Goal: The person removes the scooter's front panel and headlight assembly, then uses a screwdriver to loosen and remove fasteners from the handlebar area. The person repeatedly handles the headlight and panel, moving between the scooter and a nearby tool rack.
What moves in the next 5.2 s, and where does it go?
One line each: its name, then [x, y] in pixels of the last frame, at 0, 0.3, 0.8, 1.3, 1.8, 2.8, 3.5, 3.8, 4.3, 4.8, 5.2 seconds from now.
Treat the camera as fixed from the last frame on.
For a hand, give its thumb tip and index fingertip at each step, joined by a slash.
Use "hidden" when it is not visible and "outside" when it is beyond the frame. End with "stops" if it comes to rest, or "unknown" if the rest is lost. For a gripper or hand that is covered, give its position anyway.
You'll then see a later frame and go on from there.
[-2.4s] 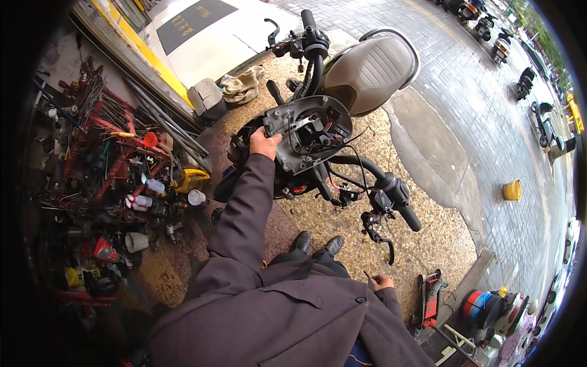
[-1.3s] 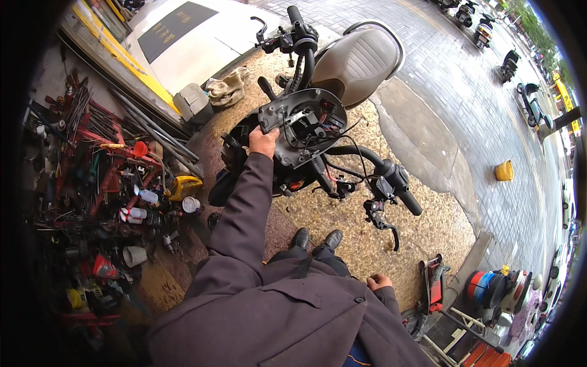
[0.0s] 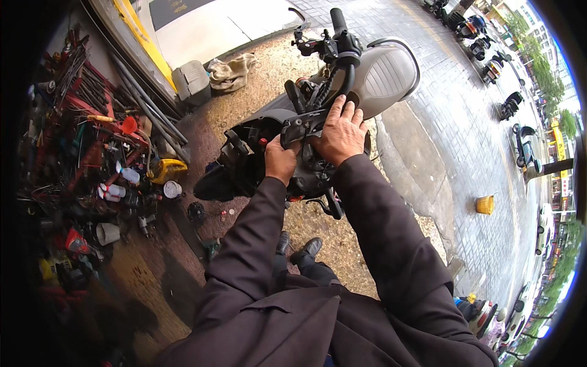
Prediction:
left hand: [299, 142]/[299, 136] [297, 142]/[296, 138] [300, 144]/[295, 140] [294, 144]/[292, 137] [289, 140]/[288, 134] [284, 137]/[278, 136] [286, 143]/[276, 136] [299, 154]/[287, 147] [304, 141]/[296, 135] [303, 143]/[304, 140] [244, 196]/[244, 196]
right hand: [314, 137]/[346, 96] [312, 140]/[347, 98] [314, 139]/[347, 98] [324, 140]/[350, 100] [423, 254]/[434, 244] [359, 297]/[366, 291] [361, 298]/[367, 292] [360, 298]/[366, 291] [357, 300]/[362, 295] stops

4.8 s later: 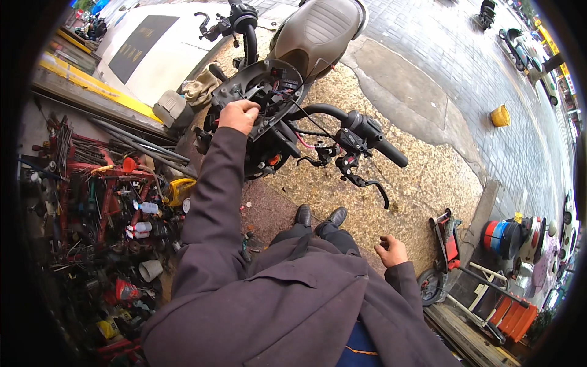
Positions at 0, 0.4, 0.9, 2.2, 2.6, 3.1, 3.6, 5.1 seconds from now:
round black headlight assembly: [217, 217] [217, 217] [217, 217] [217, 217] [217, 219] [203, 248] [204, 284] [248, 138]
left hand: [249, 108]/[251, 105] [229, 177]/[229, 177] [295, 265]/[294, 266] [292, 292]/[294, 291] [289, 290]/[289, 290] [225, 275]/[232, 272] [197, 297]/[200, 278] [222, 155]/[230, 116]
right hand: [376, 247]/[382, 239] [377, 248]/[383, 240] [348, 217]/[349, 207] [223, 215]/[225, 213] [221, 216]/[224, 216] [211, 252]/[215, 250] [215, 315]/[214, 305] [266, 174]/[277, 124]

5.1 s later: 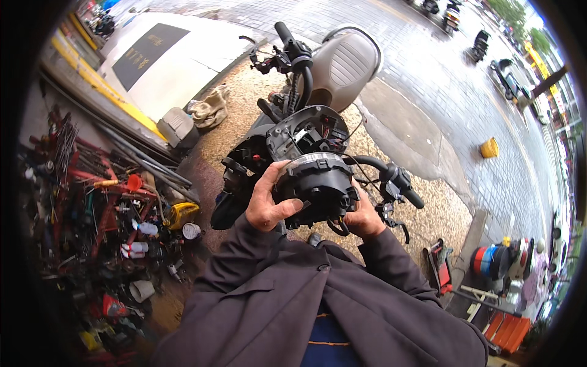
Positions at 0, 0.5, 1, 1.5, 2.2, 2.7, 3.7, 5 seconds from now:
round black headlight assembly: [316, 187] [308, 182] [300, 191] [277, 191] [292, 176] [281, 156] [282, 149] [289, 151]
left hand: [301, 204]/[299, 163] [281, 167]/[298, 160] [272, 182]/[275, 173] [261, 189]/[250, 179] [296, 214]/[275, 188] [312, 209]/[296, 173] [291, 197]/[278, 168] [287, 172]/[286, 159]
right hand: [339, 222]/[331, 172] [331, 216]/[332, 176] [335, 210]/[327, 181] [328, 203]/[322, 182] [314, 175]/[318, 154] [311, 142]/[314, 131] [305, 170]/[319, 135] [298, 170]/[310, 135]

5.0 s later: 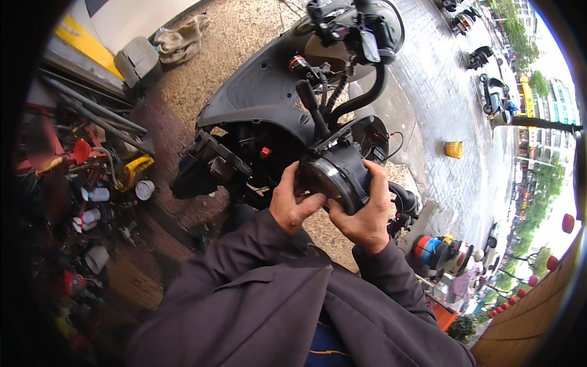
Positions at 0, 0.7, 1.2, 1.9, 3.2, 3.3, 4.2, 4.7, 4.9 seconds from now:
round black headlight assembly: [336, 178] [342, 176] [340, 173] [354, 163] [361, 191] [362, 191] [343, 186] stops
left hand: [320, 197]/[304, 161] [327, 186]/[315, 138] [338, 209]/[320, 145] [339, 218]/[306, 135] [324, 192]/[308, 144] [324, 190]/[308, 142] [320, 186]/[311, 141] [323, 186]/[317, 143] unknown
right hand: [336, 199]/[364, 161] [331, 205]/[365, 162] [340, 218]/[370, 173] [330, 211]/[368, 163] [350, 206]/[362, 191] [355, 204]/[363, 187] [348, 179]/[333, 174] [351, 179]/[337, 174] [352, 181]/[338, 175]

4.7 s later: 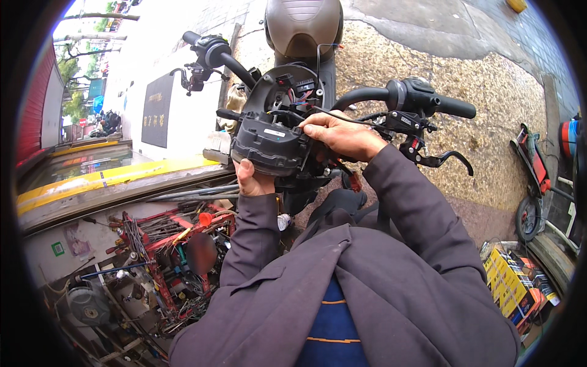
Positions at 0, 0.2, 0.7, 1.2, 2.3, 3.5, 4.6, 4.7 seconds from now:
round black headlight assembly: [270, 147] [269, 147] [267, 146] [244, 147] [271, 142] [254, 151] [260, 160] [261, 157]
right hand: [303, 129]/[298, 133] [305, 130]/[300, 133] [315, 134]/[305, 132] [294, 182]/[269, 125] [307, 164]/[279, 118] [299, 176]/[270, 119] [284, 143]/[276, 103] [277, 138]/[269, 96]

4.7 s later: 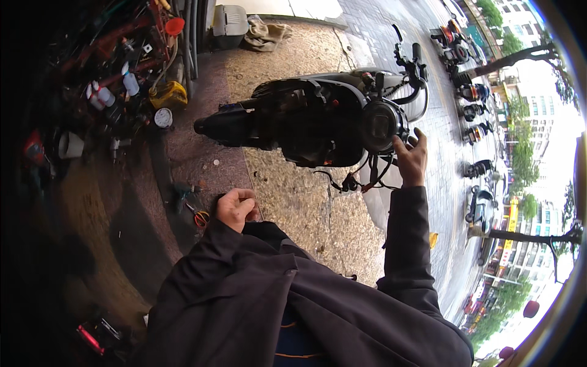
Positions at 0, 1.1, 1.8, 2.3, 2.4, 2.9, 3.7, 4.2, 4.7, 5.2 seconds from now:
round black headlight assembly: [381, 126] [422, 148] [162, 292] [112, 258] [98, 244] hidden hidden [47, 117] [86, 125] [105, 200]
left hand: [250, 200]/[253, 195] [253, 221]/[253, 211] [163, 304]/[147, 274] [107, 282]/[100, 253] [92, 268]/[85, 241] unknown
right hand: [395, 137]/[412, 129] [433, 158]/[434, 137] [173, 310]/[158, 259] [136, 275]/[127, 228] [136, 247]/[134, 214] [165, 180]/[169, 171] [112, 129]/[123, 125] [99, 107]/[110, 104] [83, 130]/[108, 116] [91, 221]/[95, 215]

